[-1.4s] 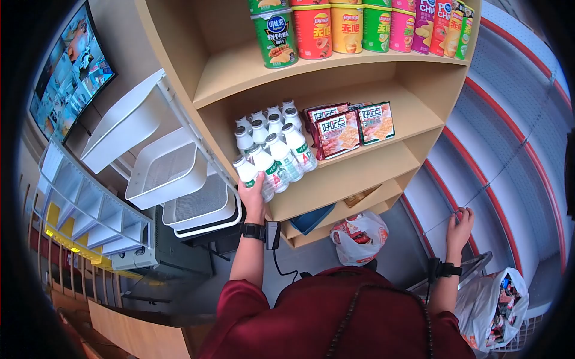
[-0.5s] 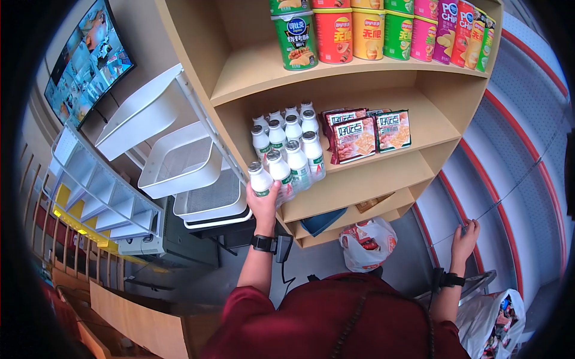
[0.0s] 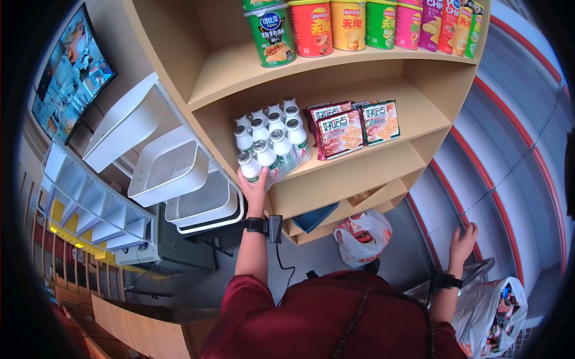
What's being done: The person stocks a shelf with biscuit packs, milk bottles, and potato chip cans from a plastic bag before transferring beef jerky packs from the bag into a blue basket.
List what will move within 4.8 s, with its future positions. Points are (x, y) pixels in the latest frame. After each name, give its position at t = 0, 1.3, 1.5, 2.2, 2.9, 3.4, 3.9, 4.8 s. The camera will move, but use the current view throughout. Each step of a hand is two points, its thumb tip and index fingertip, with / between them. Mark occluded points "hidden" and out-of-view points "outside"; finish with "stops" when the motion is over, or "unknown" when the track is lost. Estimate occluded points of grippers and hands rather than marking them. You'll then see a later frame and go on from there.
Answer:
left hand: (266, 168)/(248, 161) (271, 179)/(248, 165) (266, 170)/(245, 154) (283, 23)/(237, 1) (278, 23)/outside (241, 18)/(223, 16) (272, 61)/(229, 58) (246, 198)/(232, 195)
right hand: (460, 229)/(467, 223) (453, 220)/(459, 213) (451, 221)/(457, 214) (455, 228)/(462, 223) (455, 197)/(460, 192) (470, 142)/(473, 137) (460, 146)/(462, 140) (437, 146)/(440, 137)

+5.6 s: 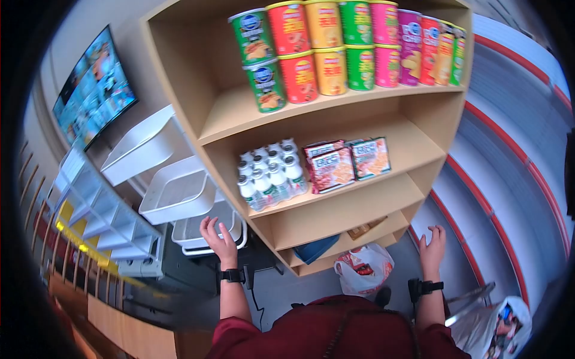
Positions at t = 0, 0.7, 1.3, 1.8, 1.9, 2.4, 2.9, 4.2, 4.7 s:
black and red jerky pack: hidden (507, 329) (507, 329) (507, 329) (507, 329) (509, 330) (528, 310) (528, 304) hidden
left hand: (221, 225)/(217, 219) (271, 198)/(268, 195) (320, 215)/(316, 212) (478, 299)/(479, 295) (493, 315)/(495, 311) (496, 334)/(503, 320) (505, 326)/(519, 305) (498, 327)/(511, 304) (511, 335)/(518, 307)
right hand: (426, 237)/(432, 228) (461, 306)/(469, 303) (481, 324)/(488, 320) unknown

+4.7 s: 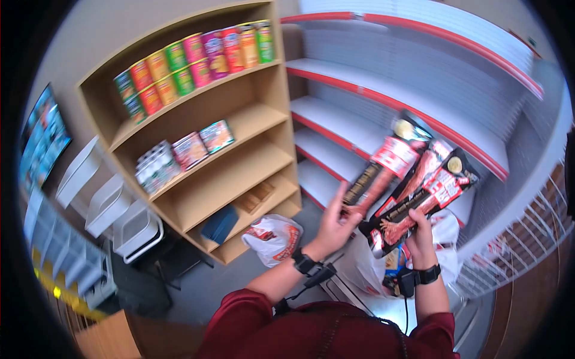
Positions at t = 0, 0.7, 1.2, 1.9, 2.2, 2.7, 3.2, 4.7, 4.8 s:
bunch of black and red jerky packs: (427, 193) (339, 191) (313, 195) (310, 207) (313, 210) (342, 203) (457, 195) hidden hidden
black and red jerky pack: (385, 167) (311, 189) (288, 194) (289, 208) (299, 212) (342, 207) hidden hidden hidden
left hand: (359, 217)/(344, 187) (325, 248)/(312, 210) (317, 240)/(300, 212) (313, 248)/(300, 222) (317, 255)/(304, 223) (333, 264)/(311, 216) (309, 254)/(305, 230) (154, 218)/(152, 215) (149, 221)/(147, 218)
right hand: (411, 212)/(407, 201) (324, 221)/(321, 207) (308, 231)/(307, 220) (315, 239)/(310, 238) (317, 244)/(312, 242) (327, 254)/(325, 239) (434, 242)/(449, 229) (169, 168)/(169, 149) (164, 161)/(167, 145)

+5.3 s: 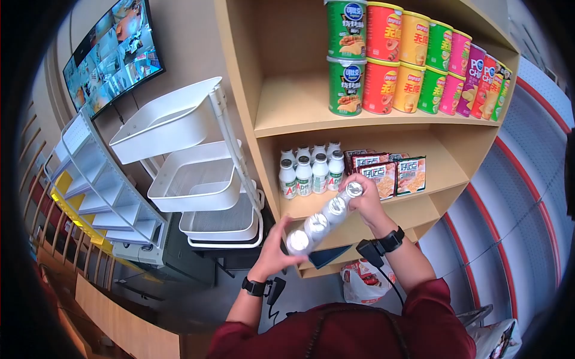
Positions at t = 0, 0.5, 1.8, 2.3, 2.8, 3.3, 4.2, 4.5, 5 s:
four-pack of white AD milk bottles: (324, 218) (255, 171) (303, 80) stops
four-pack of white AD milk bottles: (312, 174) (312, 174) (312, 174) (322, 175) (292, 210) (256, 111) (274, 71) (273, 84) (273, 84)
left hand: (306, 258)/(289, 220) (263, 252)/(231, 214) (317, 163)/(306, 150) (313, 189)/(289, 177) (283, 232)/(257, 219) (274, 138)/(218, 134) (290, 65)/(261, 58) (314, 134)/(296, 116) (300, 157)/(277, 152)
right hand: (349, 202)/(345, 185) (384, 188)/(387, 135) (411, 215)/(413, 185) (404, 218)/(406, 191) (401, 220)/(399, 197) (405, 226)/(403, 204) unknown

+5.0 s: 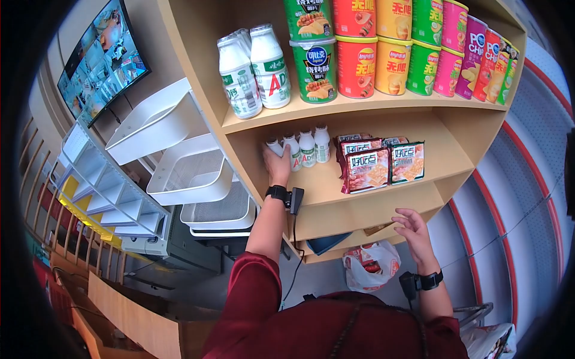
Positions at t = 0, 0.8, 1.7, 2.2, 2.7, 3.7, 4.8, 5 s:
four-pack of white AD milk bottles: (299, 150) (292, 167) (291, 169) (295, 168) (299, 172) stops
left hand: (286, 146)/(263, 141) (288, 182)/(268, 176) (287, 193)/(271, 186) (287, 193)/(272, 186) (286, 192)/(263, 182) (319, 158)/(308, 153) (334, 208)/(327, 194) (357, 281)/(355, 276)

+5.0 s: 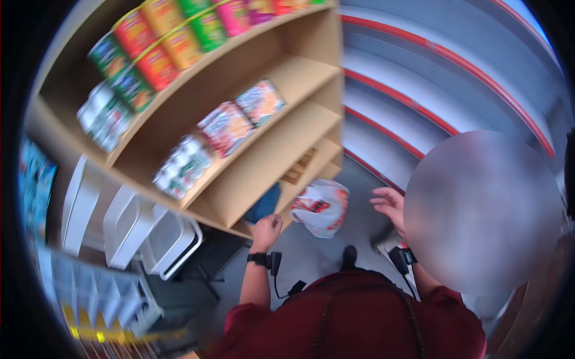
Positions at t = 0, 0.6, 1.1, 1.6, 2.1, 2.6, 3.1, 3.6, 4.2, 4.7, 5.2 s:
bunch of black and red jerky packs: hidden (505, 217) (503, 209) (494, 203) (507, 199) (475, 176) (449, 191) (442, 192) (448, 199) (438, 211) (441, 208)
black and red jerky pack: hidden hidden hidden hidden hidden (490, 183) (490, 179) (507, 186) (484, 255) stops
left hand: (278, 218)/(276, 216) (388, 223)/(387, 219) (483, 240)/(477, 236) (494, 219)/(485, 215) (511, 212)/(507, 194) (482, 181)/(473, 164) (451, 199)/(440, 181) (445, 196)/(434, 180) (453, 204)/(442, 188) (449, 219)/(438, 203) (451, 214)/(440, 198)
right hand: (377, 208)/(375, 192) (485, 248)/(488, 239) (502, 238)/(510, 222) (496, 222)/(499, 202) (499, 236)/(511, 205) (496, 191)/(497, 185) (493, 180)/(492, 175) (510, 199)/(509, 185) (489, 258)/(487, 249) stops

